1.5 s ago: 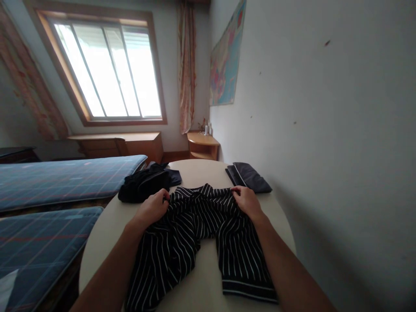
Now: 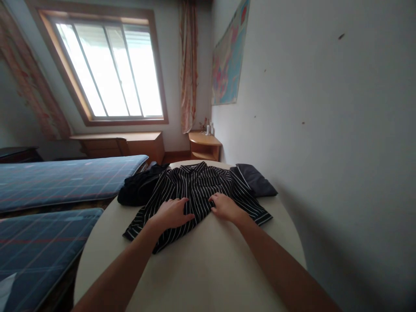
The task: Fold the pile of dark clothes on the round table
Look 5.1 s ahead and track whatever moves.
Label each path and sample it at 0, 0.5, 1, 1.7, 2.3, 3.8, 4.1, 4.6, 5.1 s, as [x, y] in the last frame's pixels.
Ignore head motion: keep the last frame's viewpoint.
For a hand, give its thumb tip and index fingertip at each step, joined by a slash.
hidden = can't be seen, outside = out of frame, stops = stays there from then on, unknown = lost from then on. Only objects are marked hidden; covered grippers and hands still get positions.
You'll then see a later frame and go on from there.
black shirt with white stripes: [195, 192] [196, 187] [196, 189] [198, 190] [198, 190] [202, 194] [203, 196] [203, 193] [202, 189]
left hand: [192, 215]/[188, 202] [176, 201]/[174, 201] [172, 198]/[171, 201] [170, 197]/[168, 199] [170, 196]/[168, 198] [176, 201]/[174, 199] [178, 208]/[182, 198] [177, 208]/[178, 204] [177, 204]/[176, 202]
right hand: [213, 207]/[210, 202] [222, 203]/[224, 197] [219, 197]/[219, 198] [234, 192]/[231, 190] [211, 203]/[210, 206] [249, 182]/[248, 180] [233, 190]/[232, 183] [223, 216]/[214, 205] [234, 206]/[220, 198]

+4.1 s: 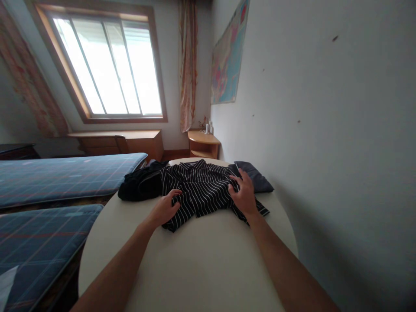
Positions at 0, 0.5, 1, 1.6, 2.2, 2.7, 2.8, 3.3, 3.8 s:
left hand: [178, 202]/[182, 193] [176, 202]/[177, 199] [177, 198]/[176, 196] [179, 198]/[177, 197] [185, 211]/[189, 210] [190, 226]/[194, 220] [190, 224]/[193, 219] [184, 213]/[191, 215] [187, 214]/[188, 196]
right hand: [231, 185]/[230, 178] [221, 209]/[212, 200] [231, 201]/[218, 193] [229, 197]/[222, 195] [210, 220]/[208, 216] [211, 214]/[209, 215] [210, 214]/[208, 215] [203, 225]/[200, 223] [232, 186]/[229, 183]

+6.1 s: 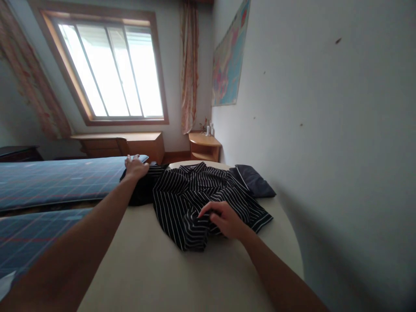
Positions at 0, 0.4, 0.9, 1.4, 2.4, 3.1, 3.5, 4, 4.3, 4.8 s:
black shirt with white stripes: [200, 194] [198, 198] [201, 197] [202, 198] [201, 196] [194, 204] [196, 222] [193, 231] [198, 234] [192, 217]
left hand: [147, 164]/[140, 157] [156, 194]/[150, 190] [168, 200]/[165, 191] [181, 207]/[168, 193] [178, 206]/[168, 189] [119, 193]/[118, 189] [164, 201]/[164, 193] [177, 244]/[185, 220] [183, 263]/[201, 227] [212, 264]/[228, 240]
right hand: [212, 216]/[201, 218] [220, 195]/[212, 191] [231, 187]/[231, 185] [234, 188]/[234, 187] [228, 191]/[226, 190] [192, 258]/[189, 248] outside/[166, 306] [200, 230]/[200, 232] [253, 204]/[261, 205] [255, 176]/[258, 176]

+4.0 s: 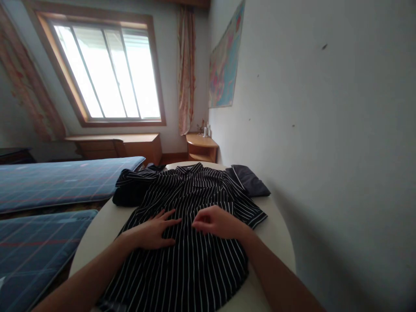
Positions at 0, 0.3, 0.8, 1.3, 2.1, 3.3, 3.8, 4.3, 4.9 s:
black shirt with white stripes: [188, 230] [194, 233] [188, 216] [189, 210] [196, 208] [189, 217] [182, 216] [180, 211] [179, 209]
left hand: [173, 243]/[181, 220] [179, 261]/[197, 226] [207, 262]/[223, 238] [222, 259]/[235, 235] [197, 181]/[194, 175] [222, 245]/[225, 226] [209, 273]/[221, 251] [204, 225]/[204, 232] [198, 228]/[203, 225]
right hand: [195, 228]/[195, 230] [248, 203]/[255, 203] [250, 175]/[252, 175] [257, 150]/[255, 150] [202, 182]/[207, 177] unknown

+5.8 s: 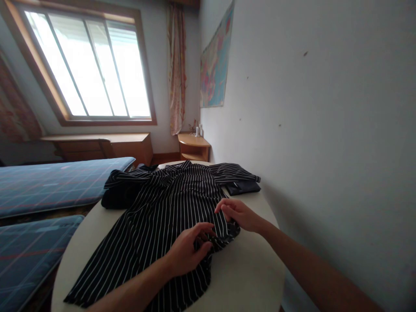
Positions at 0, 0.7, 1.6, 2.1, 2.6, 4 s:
black shirt with white stripes: [174, 214] [181, 224] [187, 216] [186, 204] [187, 201] [186, 206]
left hand: [208, 244]/[214, 229] [221, 286]/[237, 274] [183, 188]/[184, 177] [185, 175]/[187, 168] [191, 174]/[189, 169] [201, 183]/[203, 180]
right hand: [221, 208]/[216, 214] [211, 233]/[205, 214] [196, 197]/[199, 188] [196, 196]/[196, 187] [202, 192]/[201, 184] [253, 167]/[253, 169]

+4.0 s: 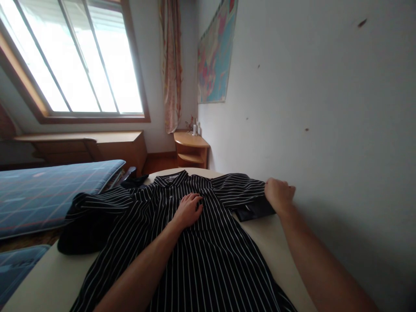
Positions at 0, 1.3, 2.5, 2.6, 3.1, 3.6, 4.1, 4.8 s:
black shirt with white stripes: [182, 238] [180, 237] [181, 240] [181, 241] [180, 240] [180, 239] [179, 242] [185, 254]
left hand: [201, 205]/[203, 198] [187, 192]/[186, 186] [186, 214]/[187, 204] stops
right hand: [269, 183]/[268, 185] [207, 227]/[201, 203] [213, 180]/[210, 179] [209, 179]/[206, 178] [211, 177]/[210, 179] [199, 177]/[202, 178] [189, 182]/[192, 178] [210, 232]/[209, 214]

